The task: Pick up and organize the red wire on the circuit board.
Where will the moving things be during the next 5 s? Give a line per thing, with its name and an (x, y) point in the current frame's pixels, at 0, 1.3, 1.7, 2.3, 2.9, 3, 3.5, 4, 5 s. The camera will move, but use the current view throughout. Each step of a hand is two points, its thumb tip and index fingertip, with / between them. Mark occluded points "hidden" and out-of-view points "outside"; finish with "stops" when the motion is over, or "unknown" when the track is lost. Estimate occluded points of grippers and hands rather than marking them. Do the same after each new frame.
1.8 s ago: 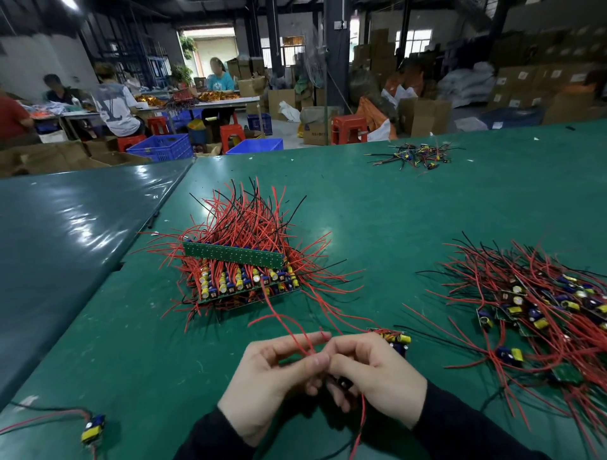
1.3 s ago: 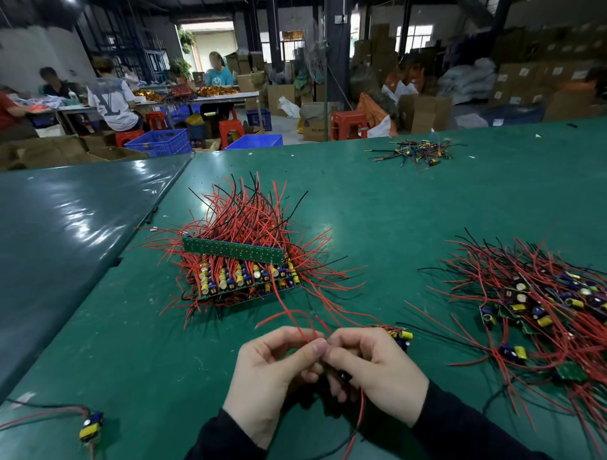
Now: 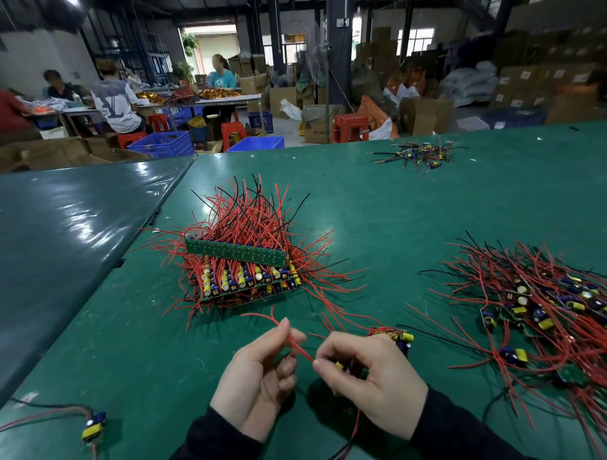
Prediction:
small circuit board with red and black wires: (349, 366) (350, 368) (351, 368) (347, 377) (344, 394) (344, 402) (348, 385) (341, 361) (352, 329)
left hand: (293, 324)/(306, 340) (249, 299)/(249, 331) (262, 317)/(237, 341) (265, 328)/(228, 352) (246, 301)/(259, 311) (245, 301)/(254, 310) (214, 299)/(231, 297) (356, 390)/(360, 398) (334, 357)/(332, 368)
right hand: (314, 360)/(325, 372) (314, 360)/(326, 373) (317, 361)/(327, 375) (310, 372)/(322, 383) (309, 376)/(320, 393) (306, 382)/(318, 399) (314, 373)/(323, 376) (327, 348)/(330, 349) (341, 341)/(352, 327)

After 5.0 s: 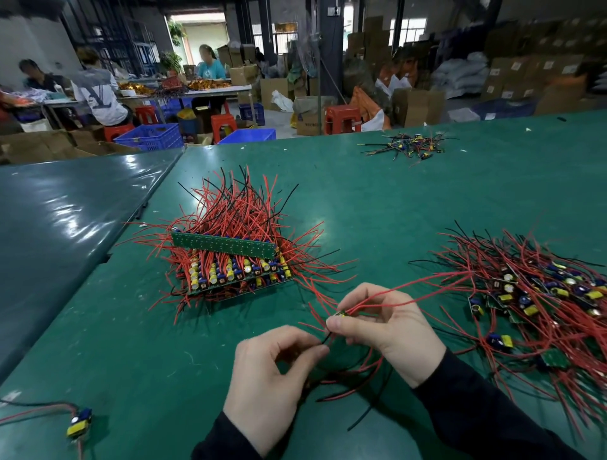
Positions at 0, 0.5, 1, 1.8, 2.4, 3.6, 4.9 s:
small circuit board with red and black wires: (341, 320) (336, 327) (331, 327) (338, 380) (339, 398) (336, 366) (340, 362)
left hand: (323, 348)/(322, 358) (317, 339)/(316, 354) (321, 338)/(307, 358) (307, 359)/(295, 366) (318, 377)/(299, 382) (311, 333)/(317, 349) (282, 310)/(299, 319)
right hand: (329, 332)/(341, 317) (328, 333)/(342, 320) (327, 334)/(343, 323) (340, 349)/(331, 336) (308, 375)/(319, 380) (310, 344)/(322, 362) (304, 349)/(316, 372)

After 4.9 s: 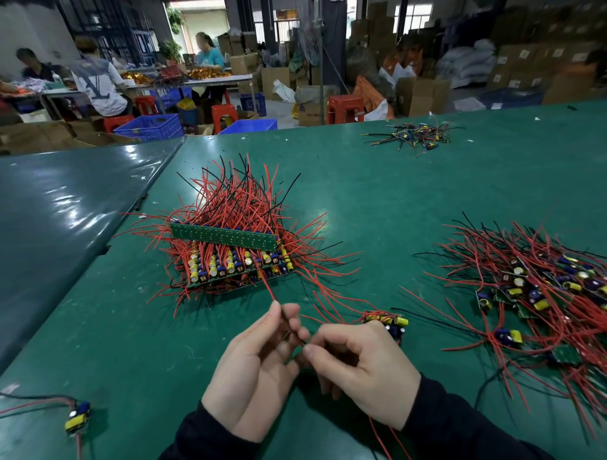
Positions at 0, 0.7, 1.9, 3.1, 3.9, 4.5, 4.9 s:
small circuit board with red and black wires: (341, 359) (335, 365) (333, 370) (335, 390) (329, 386) (329, 375) (370, 314)
left hand: (281, 305)/(299, 314) (256, 302)/(268, 310) (257, 304)/(228, 343) (246, 297)/(249, 292) (211, 287)/(229, 291) (283, 318)/(287, 317) (267, 296)/(283, 302)
right hand: (305, 345)/(317, 369) (300, 353)/(311, 368) (298, 362)/(307, 375) (304, 370)/(307, 391) (300, 360)/(303, 382) (300, 352)/(304, 363) (361, 329)/(368, 329)

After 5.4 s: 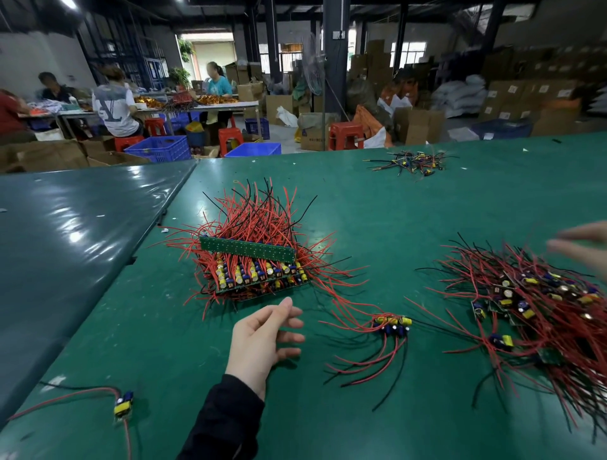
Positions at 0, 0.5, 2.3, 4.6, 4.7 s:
small circuit board with red and black wires: (387, 325) (387, 325) (344, 321) (345, 328) (346, 332)
small circuit board with red and black wires: (402, 326) (402, 326) (353, 327) hidden hidden
left hand: (289, 299)/(302, 314) (284, 305)/(300, 316) (309, 318)/(311, 323) unknown

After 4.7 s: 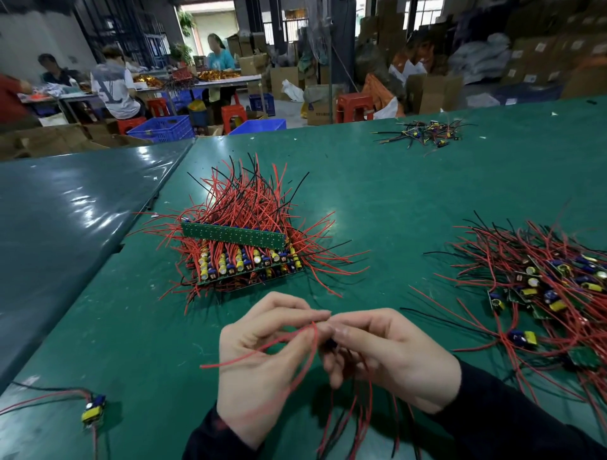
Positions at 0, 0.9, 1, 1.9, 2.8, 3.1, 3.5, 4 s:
small circuit board with red and black wires: (329, 339) (338, 346) (337, 345) (348, 364) (351, 353) (350, 347) (350, 347) (356, 345)
left hand: (333, 326)/(334, 319) (324, 335)/(323, 317) (333, 345)/(326, 314) (331, 326)/(326, 322) (328, 332)/(332, 335) (321, 326)/(331, 322) (335, 336)/(333, 324) (331, 326)/(319, 342)
right hand: (327, 329)/(308, 342) (311, 345)/(302, 359) (319, 343)/(310, 357) (333, 356)/(323, 371) (323, 347)/(329, 369) (327, 339)/(339, 367) (328, 337)/(341, 367) (326, 342)/(344, 368)

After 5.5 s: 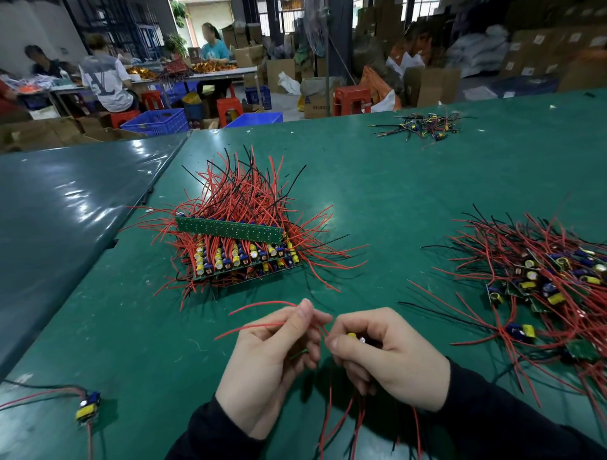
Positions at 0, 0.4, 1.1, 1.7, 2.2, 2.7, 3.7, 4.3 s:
small circuit board with red and black wires: (358, 340) (357, 344) (360, 343) (362, 345) (355, 350) (351, 349) (350, 356) (347, 351)
left hand: (315, 313)/(334, 326) (312, 314)/(324, 329) (318, 321)/(327, 329) (303, 309)/(328, 317) (301, 308)/(313, 326) (298, 300)/(314, 315) (332, 331)/(323, 323) (322, 331)/(326, 339)
right hand: (327, 339)/(342, 364) (322, 343)/(339, 367) (325, 338)/(338, 363) (327, 345)/(343, 368) (317, 350)/(329, 373) (316, 349)/(332, 370) (321, 337)/(346, 372) (325, 345)/(326, 363)

